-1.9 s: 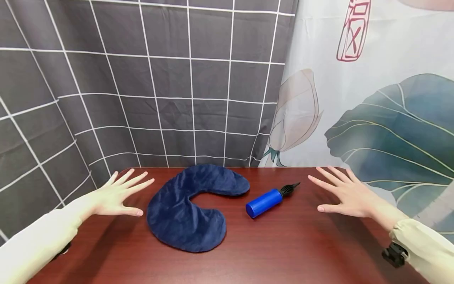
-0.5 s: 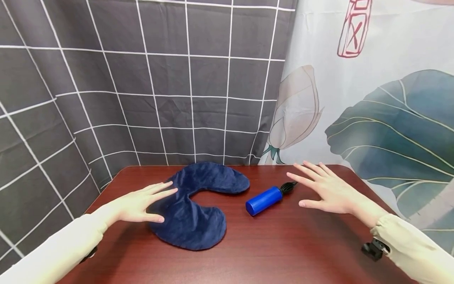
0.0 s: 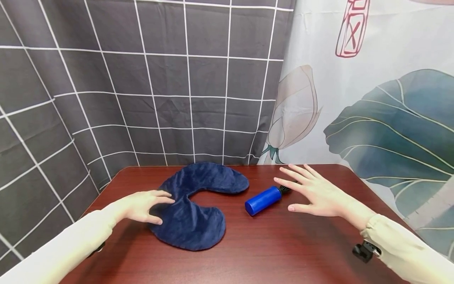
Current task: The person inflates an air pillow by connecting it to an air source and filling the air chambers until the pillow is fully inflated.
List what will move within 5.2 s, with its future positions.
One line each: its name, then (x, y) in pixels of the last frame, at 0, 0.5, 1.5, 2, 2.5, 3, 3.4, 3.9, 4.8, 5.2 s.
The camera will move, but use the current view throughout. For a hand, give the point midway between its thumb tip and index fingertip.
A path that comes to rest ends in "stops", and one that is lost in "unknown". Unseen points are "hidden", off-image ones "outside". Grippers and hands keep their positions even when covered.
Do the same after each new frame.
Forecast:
navy U-shaped inflatable neck pillow: (177, 202) (177, 203) (177, 206) (177, 206) (179, 206) (178, 207) (178, 207) (178, 207) (178, 210) (174, 211)
left hand: (170, 213) (172, 216) (177, 223) (183, 225) (188, 224) (188, 222) (176, 212) (166, 205) (165, 210) (163, 214)
right hand: (285, 196) (275, 197) (256, 193) (252, 196) (249, 199) (240, 202) (237, 201) (228, 204) (219, 212) (217, 216)

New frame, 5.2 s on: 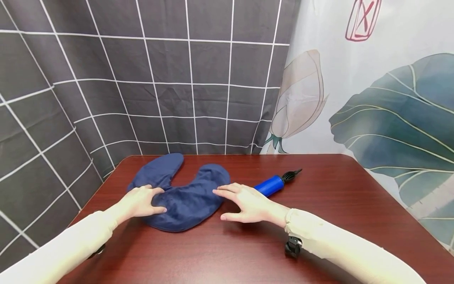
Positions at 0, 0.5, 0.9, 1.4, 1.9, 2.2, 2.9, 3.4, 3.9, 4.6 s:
navy U-shaped inflatable neck pillow: (177, 200) (176, 200) (177, 199) (178, 199) (180, 199) (180, 199) (180, 199) (182, 199) (183, 200) (189, 198)
left hand: (167, 203) (166, 204) (170, 204) (175, 201) (175, 200) (163, 197) (156, 204) (159, 209) (162, 210) (173, 209)
right hand: (219, 206) (219, 206) (220, 202) (218, 203) (218, 203) (217, 205) (207, 213) (208, 213) stops

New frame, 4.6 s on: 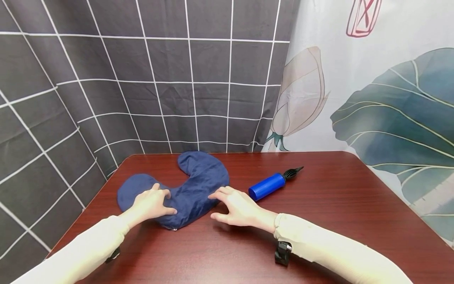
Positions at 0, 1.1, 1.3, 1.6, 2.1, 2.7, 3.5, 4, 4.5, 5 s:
navy U-shaped inflatable neck pillow: (191, 196) (200, 194) (201, 194) (201, 195) (202, 193) stops
left hand: (175, 207) (184, 213) (186, 217) (189, 218) (195, 218) (204, 213) (209, 211) stops
right hand: (212, 208) (218, 208) (218, 209) (218, 210) (220, 217) (223, 217) (226, 213) (227, 210) stops

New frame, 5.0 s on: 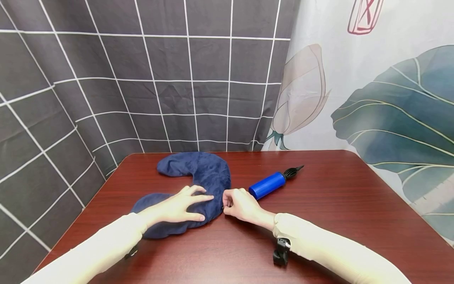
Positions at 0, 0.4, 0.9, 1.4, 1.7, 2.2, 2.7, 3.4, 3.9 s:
left hand: (210, 210) (209, 211) (210, 215) (212, 218) (217, 223) (216, 223) (215, 224) stops
right hand: (229, 209) (229, 210) (231, 212) (231, 218) (232, 218) (232, 218) (231, 218) (236, 211) (238, 205)

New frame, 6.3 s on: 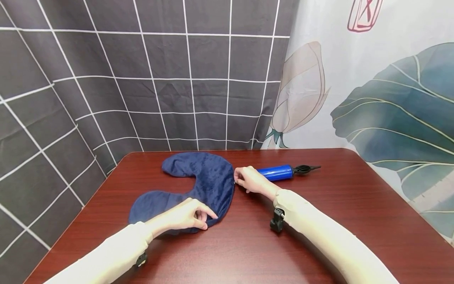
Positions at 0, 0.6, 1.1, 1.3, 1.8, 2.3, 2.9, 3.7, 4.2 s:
right hand: (238, 182) (240, 176) (239, 174) (240, 174) (238, 173) (236, 171) (235, 167) (237, 170) (235, 179)

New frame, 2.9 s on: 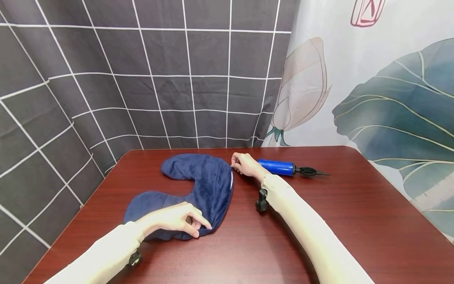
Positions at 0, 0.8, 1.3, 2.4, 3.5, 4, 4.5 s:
left hand: (207, 235) (203, 235) (208, 233) (221, 210) (215, 197) (204, 192) (207, 199)
right hand: (236, 166) (237, 169) (235, 178) (230, 183) (230, 185) stops

